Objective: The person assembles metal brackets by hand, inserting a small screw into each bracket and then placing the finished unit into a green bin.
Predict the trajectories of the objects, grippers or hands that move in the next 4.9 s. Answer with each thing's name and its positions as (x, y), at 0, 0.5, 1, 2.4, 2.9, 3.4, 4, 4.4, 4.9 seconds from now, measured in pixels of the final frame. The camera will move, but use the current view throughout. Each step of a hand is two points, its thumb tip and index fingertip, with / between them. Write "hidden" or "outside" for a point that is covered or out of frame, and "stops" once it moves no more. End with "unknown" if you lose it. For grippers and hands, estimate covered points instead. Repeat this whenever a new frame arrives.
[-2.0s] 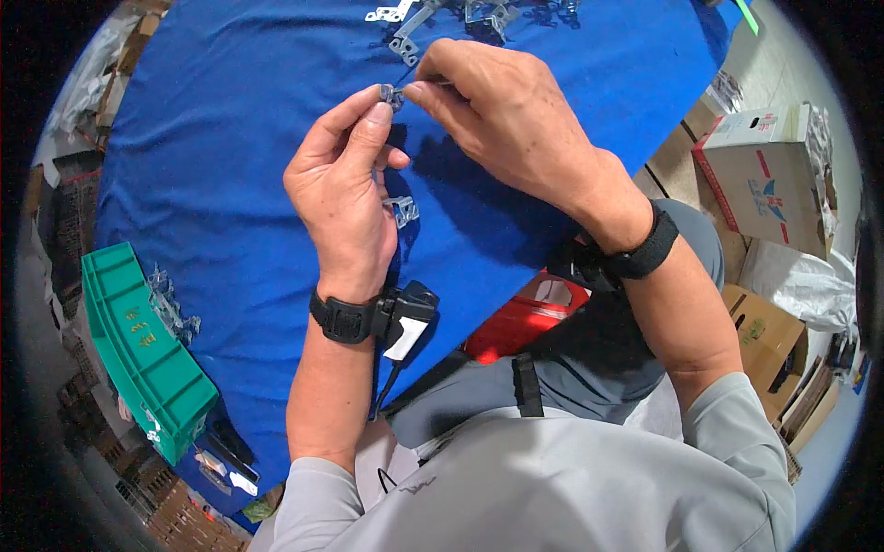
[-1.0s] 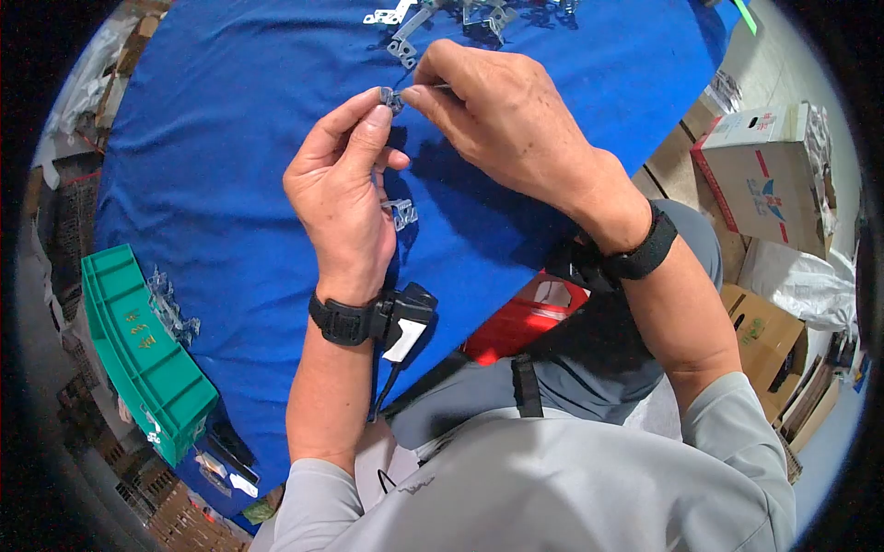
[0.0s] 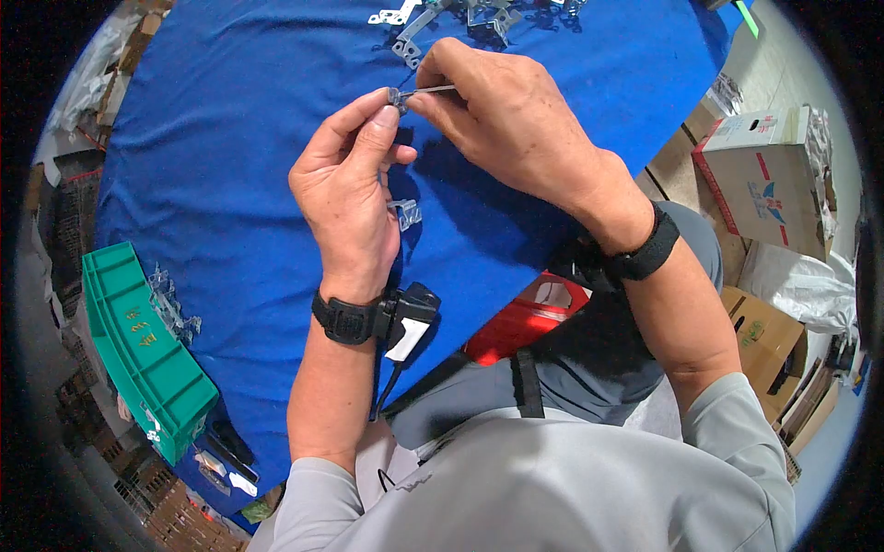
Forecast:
left hand: (387, 112)/(382, 90) (385, 111)/(381, 92) (383, 110)/(381, 90) (374, 126)/(380, 90) stops
right hand: (412, 94)/(449, 91) (422, 99)/(460, 95) (414, 87)/(452, 87) (413, 89)/(450, 95) (420, 96)/(454, 93) (419, 91)/(442, 81) (414, 95)/(428, 80) (415, 99)/(430, 79) (407, 104)/(438, 89)

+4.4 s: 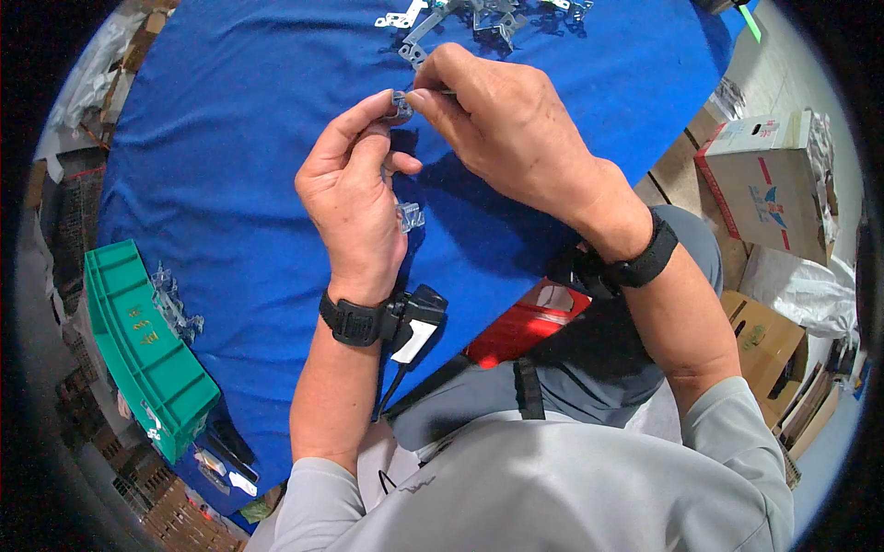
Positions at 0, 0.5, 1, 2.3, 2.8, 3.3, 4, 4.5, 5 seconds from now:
left hand: (380, 128)/(386, 92) (380, 126)/(388, 92) (381, 125)/(386, 91) (382, 125)/(387, 93) (381, 125)/(386, 92) (381, 126)/(387, 93) (382, 124)/(388, 93) (381, 131)/(388, 98) (382, 125)/(360, 85)
right hand: (422, 102)/(437, 83) (413, 108)/(445, 93) (421, 104)/(439, 89) (418, 104)/(446, 92) (411, 102)/(443, 94) (418, 100)/(444, 90) (406, 109)/(448, 105) (414, 104)/(448, 95) (414, 117)/(426, 97)

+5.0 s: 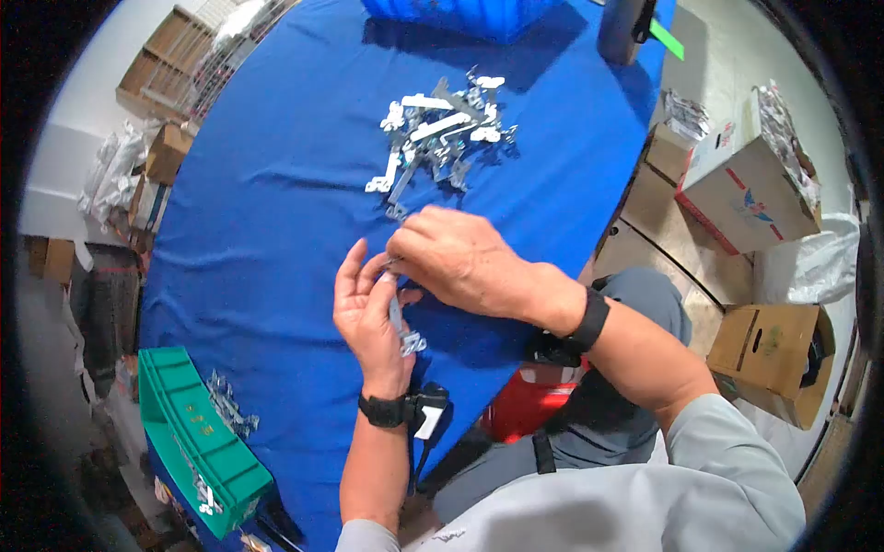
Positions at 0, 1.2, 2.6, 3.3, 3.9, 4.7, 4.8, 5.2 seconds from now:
silver metal bracket: (395, 310) (382, 272) (387, 305) stops
left hand: (384, 271)/(364, 241) (339, 276)/(332, 242) (374, 268)/(367, 252) stops
right hand: (402, 268)/(407, 253) (405, 244)/(415, 243) (410, 254)/(417, 247) stops

